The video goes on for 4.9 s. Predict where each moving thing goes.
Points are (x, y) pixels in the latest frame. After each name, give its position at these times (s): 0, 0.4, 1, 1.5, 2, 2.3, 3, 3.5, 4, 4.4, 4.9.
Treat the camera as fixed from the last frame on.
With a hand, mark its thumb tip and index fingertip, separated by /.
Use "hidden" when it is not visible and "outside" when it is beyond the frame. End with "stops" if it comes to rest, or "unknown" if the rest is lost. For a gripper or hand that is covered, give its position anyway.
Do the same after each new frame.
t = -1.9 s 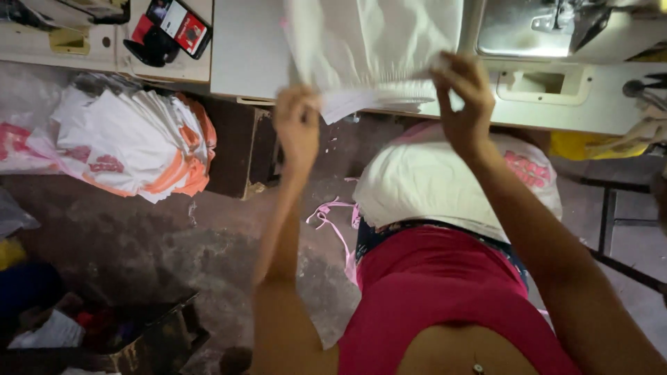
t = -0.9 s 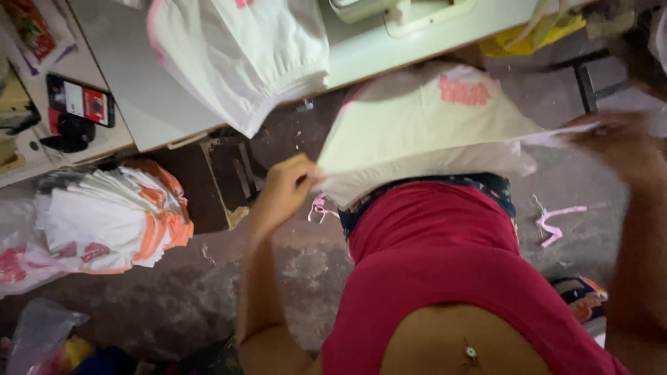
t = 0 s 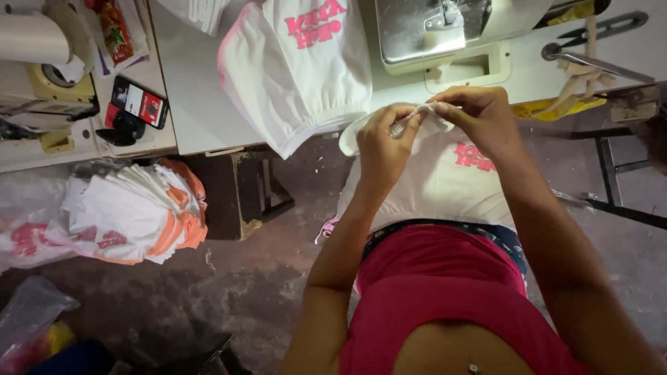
white shorts with pink trim and print: (406, 141) (445, 120) (375, 70) (370, 70) (384, 77) (392, 71) (382, 57) (384, 46) (382, 44) (363, 25) (364, 57)
left hand: (425, 115)/(417, 112) (359, 120)/(359, 99) (441, 25)/(438, 27) (440, 39)/(448, 23) (412, 1)/(422, 4) outside (447, 40)/(423, 0) (419, 93)/(434, 58) (419, 94)/(446, 69) (405, 15)/outside (408, 82)/(393, 50)
right hand: (432, 108)/(435, 104) (550, 61)/(560, 55) (465, 25)/(467, 45) (458, 50)/(459, 58) (452, 87)/(451, 102) (446, 100)/(447, 114) (446, 101)/(445, 108) (441, 91)/(444, 97) (450, 80)/(453, 85) (449, 36)/(466, 66) (412, 55)/(412, 82)

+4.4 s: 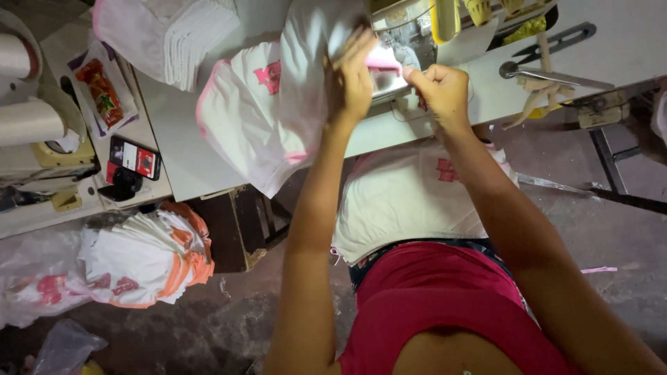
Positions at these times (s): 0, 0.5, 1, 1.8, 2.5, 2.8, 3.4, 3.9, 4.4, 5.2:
white shorts with pink trim and print: (321, 73) (327, 101) (363, 119) (354, 197) (354, 176) (233, 181) (255, 132) stops
white shorts with pink trim and print: (417, 198) (417, 198) (417, 198) (417, 198) (417, 198) (417, 198) (417, 198) (425, 193) (422, 186) (371, 174)
left hand: (361, 55)/(375, 36) (373, 116)/(354, 90) (426, 146)/(412, 116) (355, 141)/(330, 146) (246, 229)/(232, 234) (141, 195)/(143, 187) (308, 219)/(299, 215) (350, 248)/(350, 246) (321, 244)/(321, 244) (369, 158)/(360, 157)
right hand: (405, 70)/(425, 97) (370, 95)/(375, 119) (425, 83)/(425, 103) (367, 134)/(358, 134) (423, 64)/(451, 48) unknown

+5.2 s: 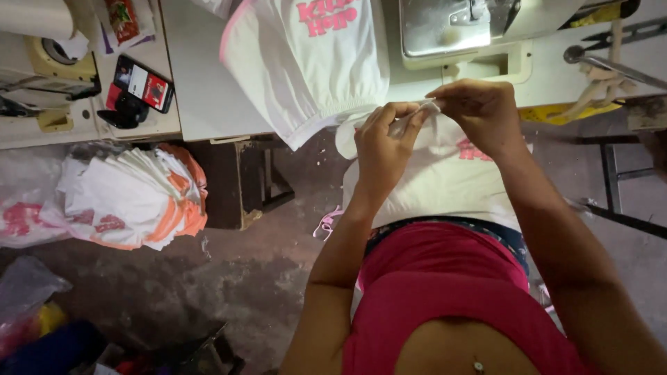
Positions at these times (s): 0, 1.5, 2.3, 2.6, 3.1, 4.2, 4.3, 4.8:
white shorts with pink trim and print: (406, 141) (388, 75) (412, 73) (414, 67) (393, 65) (407, 47) (405, 46) (403, 26)
left hand: (428, 113)/(417, 112) outside outside outside (493, 47)/(495, 43) (458, 110)/(474, 84) (464, 101)/(480, 75) (441, 69)/(469, 43)
right hand: (430, 103)/(430, 94) (492, 6)/(491, 27) (468, 100)/(469, 110) (467, 109)/(470, 119) (464, 109)/(470, 115) (465, 100)/(467, 108) (467, 98)/(471, 103) (473, 55)/(481, 75)

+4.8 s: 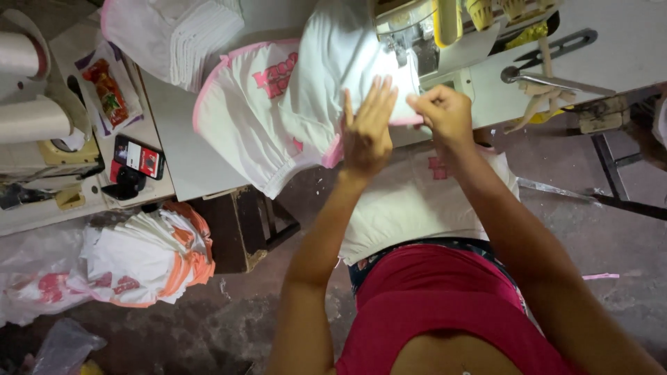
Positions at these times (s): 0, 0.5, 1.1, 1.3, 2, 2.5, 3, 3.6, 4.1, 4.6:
white shorts with pink trim and print: (344, 78) (319, 71) (340, 133) (367, 132) (338, 219) (345, 221) (178, 302) (201, 178) (238, 128) (238, 128)
left hand: (380, 114)/(398, 89) (361, 57)/(368, 34) (401, 163)/(383, 130) (432, 156)/(419, 128) (377, 101)/(384, 87) (360, 185)/(320, 171) (225, 198)/(217, 195) (261, 199)/(260, 190) (355, 252)/(357, 247) (337, 240)/(337, 239)
right hand: (407, 96)/(419, 112) (404, 83)/(414, 108) (398, 113)/(397, 125) (431, 95)/(426, 110) (400, 133)/(383, 118) (444, 151)/(476, 128) unknown

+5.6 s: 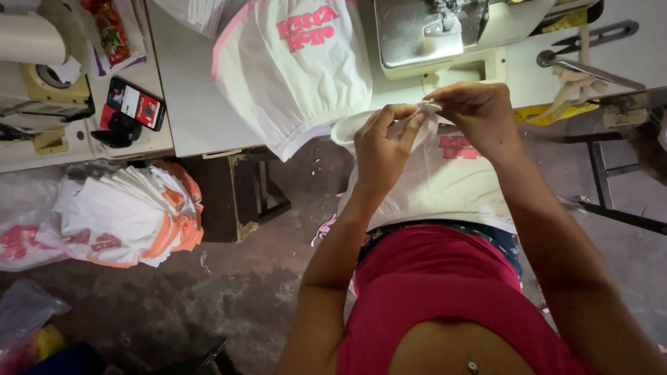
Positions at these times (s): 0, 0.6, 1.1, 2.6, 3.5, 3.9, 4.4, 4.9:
white shorts with pink trim and print: (406, 141) (433, 121) (360, 87) (376, 80) (358, 68) (368, 73) (372, 66) (359, 46)
left hand: (424, 114)/(416, 110) (370, 112)/(357, 93) (447, 27)/(446, 39) outside (429, 31)/outside (418, 125)/(432, 107) (423, 121)/(445, 103) (406, 43)/(429, 18)
right hand: (429, 106)/(427, 95) (549, 78)/(557, 71) (456, 38)/(455, 43) (440, 112)/(443, 121) (433, 76)/(445, 78) (440, 114)/(442, 129) (440, 114)/(453, 126) (443, 41)/(463, 72)

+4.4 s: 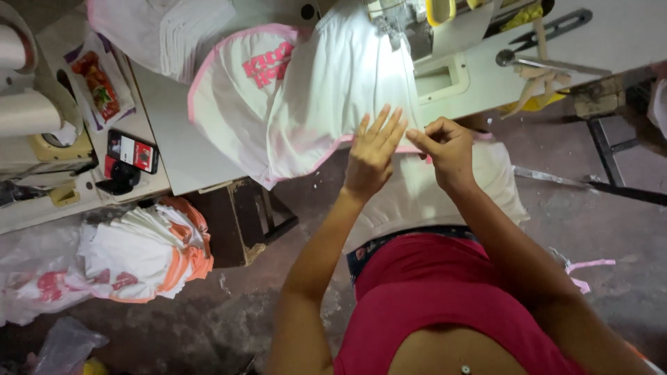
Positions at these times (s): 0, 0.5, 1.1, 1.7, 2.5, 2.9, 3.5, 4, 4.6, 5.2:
white shorts with pink trim and print: (339, 92) (324, 74) (326, 112) (366, 113) (359, 183) (378, 143) (158, 159) (255, 133) stops
white shorts with pink trim and print: (427, 193) (427, 193) (427, 193) (427, 193) (427, 193) (427, 193) (427, 193) (427, 193) (422, 188) (378, 206)
left hand: (389, 141)/(407, 121) (363, 69)/(380, 43) (376, 121)/(354, 93) (420, 132)/(412, 104) (374, 114)/(355, 90) (296, 206)/(275, 211) (120, 203)/(107, 191) (335, 229)/(327, 222) (333, 235)/(323, 240) (381, 167)/(376, 164)
right hand: (406, 131)/(421, 141) (397, 62)/(420, 89) (364, 91)/(373, 116) (426, 56)/(436, 88) (410, 129)/(397, 121) (478, 131)/(500, 91) unknown

